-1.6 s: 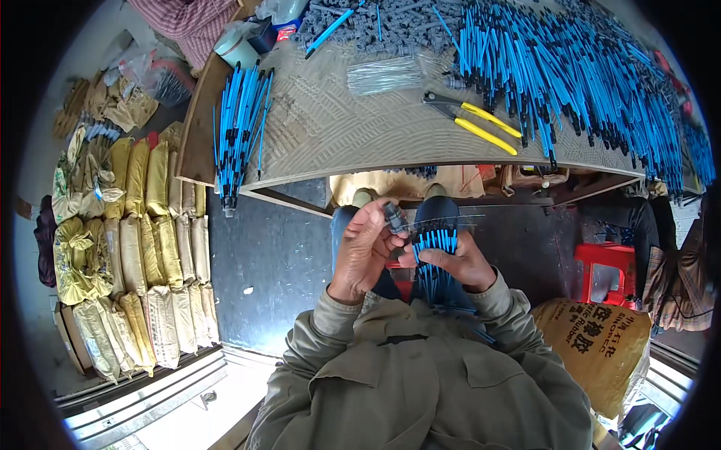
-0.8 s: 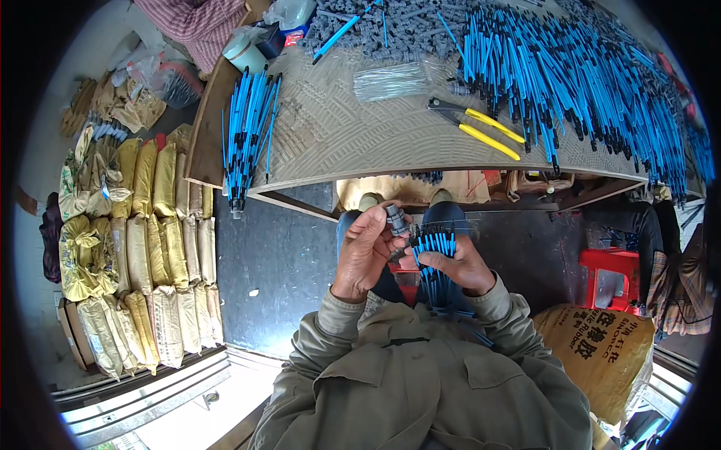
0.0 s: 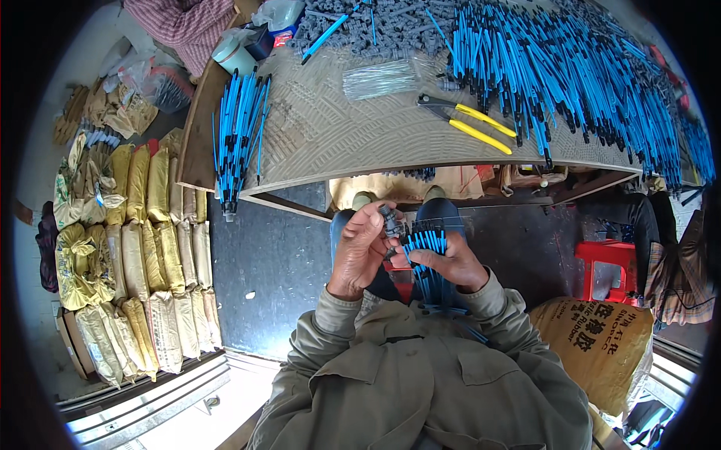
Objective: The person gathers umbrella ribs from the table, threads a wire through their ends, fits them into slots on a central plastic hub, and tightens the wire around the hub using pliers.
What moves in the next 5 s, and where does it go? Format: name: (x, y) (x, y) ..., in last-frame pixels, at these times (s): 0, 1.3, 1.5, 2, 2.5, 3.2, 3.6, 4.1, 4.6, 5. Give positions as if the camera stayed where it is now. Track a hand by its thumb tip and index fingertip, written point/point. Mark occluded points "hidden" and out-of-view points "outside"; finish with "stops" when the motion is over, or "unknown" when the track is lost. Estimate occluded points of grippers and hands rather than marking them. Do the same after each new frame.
gray plastic hub: (391, 222) (409, 214) (403, 219) (407, 222) (421, 224) (401, 230) (396, 230) (397, 235) (397, 242) (398, 245)
bundle of blue umbrella ribs: (427, 256) (437, 252) (432, 253) (435, 255) (445, 255) (431, 267) stops
thin metal wire: (442, 219) (447, 222) (443, 226) (439, 226) (465, 224) (426, 240) (426, 240) (422, 247) stops
left hand: (373, 214)/(390, 203) (408, 240)/(402, 205) (405, 243)/(398, 209) (415, 242)/(398, 208) (426, 239)/(416, 211) (406, 247)/(401, 220) (402, 245)/(398, 219) (401, 248)/(399, 223) (403, 257)/(399, 228) (401, 259)/(398, 228)
right hand: (413, 257)/(399, 246) (421, 252)/(413, 246) (418, 256)/(412, 248) (422, 253)/(417, 250) (432, 259)/(428, 235) (449, 247)/(449, 224) (440, 240)/(445, 214) (417, 263)/(420, 240) stops

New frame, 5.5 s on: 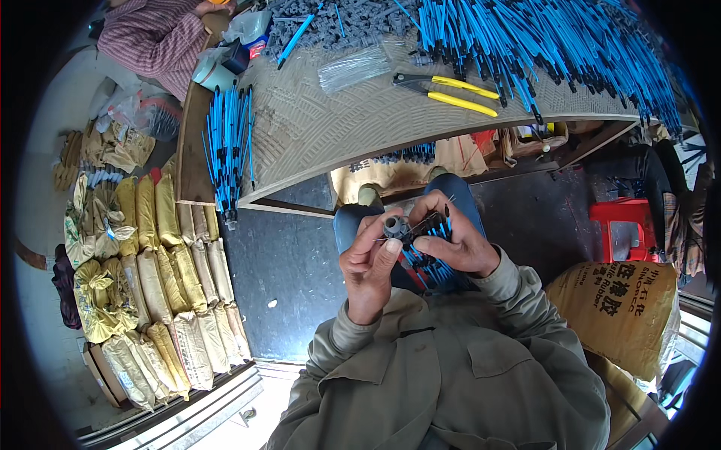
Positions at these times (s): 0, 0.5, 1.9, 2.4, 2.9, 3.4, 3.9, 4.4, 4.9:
gray plastic hub: (395, 227) (391, 228) (394, 237) (405, 249) (410, 252) (412, 259) (418, 270) (433, 277) (445, 277)
bundle of blue umbrella ribs: (428, 247) (430, 248) (429, 254) (441, 256) (437, 262) (446, 268) (454, 268) (464, 275) (488, 274)
thin metal wire: (419, 229) (416, 230) (419, 232) (425, 235) (432, 240) (435, 242) (440, 250) (444, 259) (464, 257)
left hand: (398, 244)/(390, 212) (388, 244)/(392, 214) (389, 253)/(398, 227) (395, 259)/(408, 235) (402, 263)/(413, 240) (404, 268)/(412, 241) (408, 283)/(415, 256) (420, 296)/(432, 263) (455, 303)/(458, 257)
right hand: (416, 244)/(418, 223) (419, 248)/(420, 230) (425, 259)/(422, 244) (428, 257)/(420, 251) (434, 257)/(422, 246) (436, 267)/(427, 243) (443, 284)/(439, 265) (451, 281)/(442, 268) (467, 281)/(465, 263)

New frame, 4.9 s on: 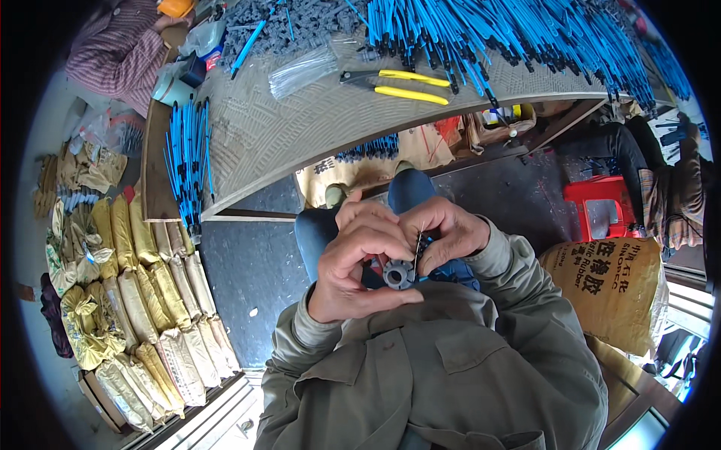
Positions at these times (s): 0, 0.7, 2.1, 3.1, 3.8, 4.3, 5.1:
gray plastic hub: (398, 274) (374, 232) (344, 217) (348, 228) (341, 237) (322, 205) (334, 194)
bundle of blue umbrella ribs: (444, 268) (405, 252) (386, 232) (383, 232) (379, 239) (373, 221) (373, 207)
thin metal wire: (417, 252) (400, 239) (372, 218) (375, 223) (367, 229) (348, 192) hidden
left hand: (412, 300)/(408, 253) (385, 254)/(380, 216) (350, 231)/(340, 204) (356, 241)/(341, 213) (353, 247)/(340, 218) (338, 211)/(323, 191) (350, 200)/(338, 191)
right hand: (422, 277)/(420, 258) (388, 257)/(400, 239) (374, 229)/(366, 208) unknown

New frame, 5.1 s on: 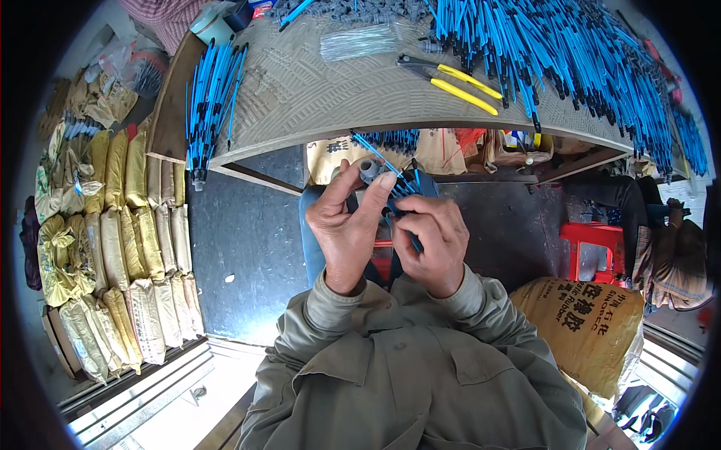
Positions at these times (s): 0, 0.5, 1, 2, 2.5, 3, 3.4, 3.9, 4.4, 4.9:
gray plastic hub: (370, 170) (375, 172) (357, 166) (342, 155) (320, 188) (313, 207) (331, 219) (343, 233) (322, 240) (338, 246)
bundle of blue umbrella ribs: (406, 193) (410, 193) (402, 207) (403, 205) (371, 217) (368, 235) (375, 244) (378, 250) (382, 248) (386, 260)
thin metal wire: hidden hidden hidden hidden (355, 184) (338, 205) (357, 218) (368, 224) (349, 233) (354, 227)
left hand: (386, 181)/(374, 168) (390, 184)/(379, 171) (374, 173)/(363, 158) (354, 158)/(350, 144) (328, 198)/(326, 176) (314, 220)/(322, 195) (336, 235)/(338, 203) (353, 249)/(349, 211) (332, 247)/(332, 223) (342, 263)/(344, 229)
right hand: (401, 223)/(405, 221) (400, 227)/(396, 208) (401, 266)/(389, 254) (427, 299)/(379, 264) (368, 221)/(370, 195) (358, 224)/(358, 220) (368, 237)/(370, 232) (370, 254)/(376, 238) (369, 262)/(370, 239) (374, 253)/(378, 240)

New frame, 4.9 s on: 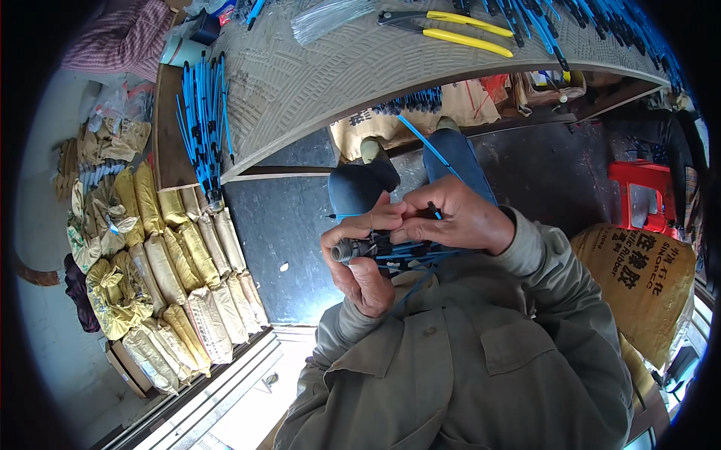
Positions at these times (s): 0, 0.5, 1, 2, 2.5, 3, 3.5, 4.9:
gray plastic hub: (351, 250) (346, 238) (355, 229) (358, 223) (357, 245) (360, 247) (399, 257) (320, 283)
bundle of blue umbrella ribs: (410, 252) (403, 239) (401, 233) (392, 222) (403, 246) (405, 249) (449, 228) (323, 272)
thin metal wire: (367, 225) (370, 217) (373, 215) (378, 223) (381, 228) (389, 232) (427, 244) (334, 265)
left hand: (356, 271)/(358, 227) (363, 238)/(361, 211) (370, 224)/(366, 208) (378, 221)/(365, 203) (365, 270)/(372, 219) (375, 261)/(374, 223) (433, 243)/(410, 233) (339, 267)/(321, 271)
right hand: (398, 243)/(402, 228) (415, 226)/(418, 201) (411, 209)/(390, 191) (415, 215)/(393, 196) (418, 237)/(400, 225) (421, 241)/(400, 231) (443, 250)/(445, 230) (353, 222)/(340, 219)

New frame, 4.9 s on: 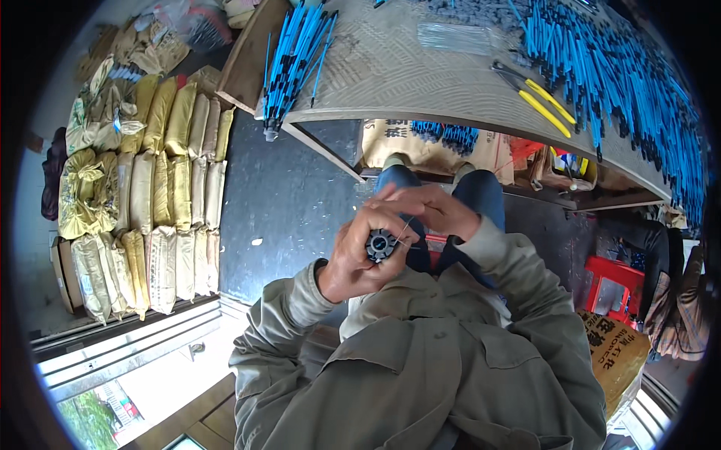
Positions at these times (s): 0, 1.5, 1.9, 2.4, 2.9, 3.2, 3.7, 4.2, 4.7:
gray plastic hub: (381, 244) (375, 206) (373, 201) (375, 213) (372, 244) (371, 245) (379, 238) (384, 223) (387, 226)
thin metal wire: (403, 231) (395, 202) (393, 196) (399, 211) (391, 245) (398, 246) (408, 242) (403, 226) (404, 232)
yellow-handled pliers: (531, 92) (457, 174) (454, 172) (453, 198) (456, 246) (457, 254) (463, 253) (464, 221) (468, 255)
left hand: (400, 237)/(394, 231) (394, 210)/(384, 185) (393, 205)/(383, 182) (386, 222)/(391, 179) (402, 288)/(416, 218) (391, 289)/(411, 223) (399, 284)/(418, 222) (420, 262)/(418, 200) (400, 281)/(427, 207)
right hand: (408, 208)/(394, 201) (452, 153)/(442, 151) (448, 150)/(445, 145) (460, 210)/(470, 184) (479, 275)/(461, 254) (481, 270)/(457, 242) (494, 282)/(462, 240) (494, 227)/(480, 199) (493, 286)/(488, 289)

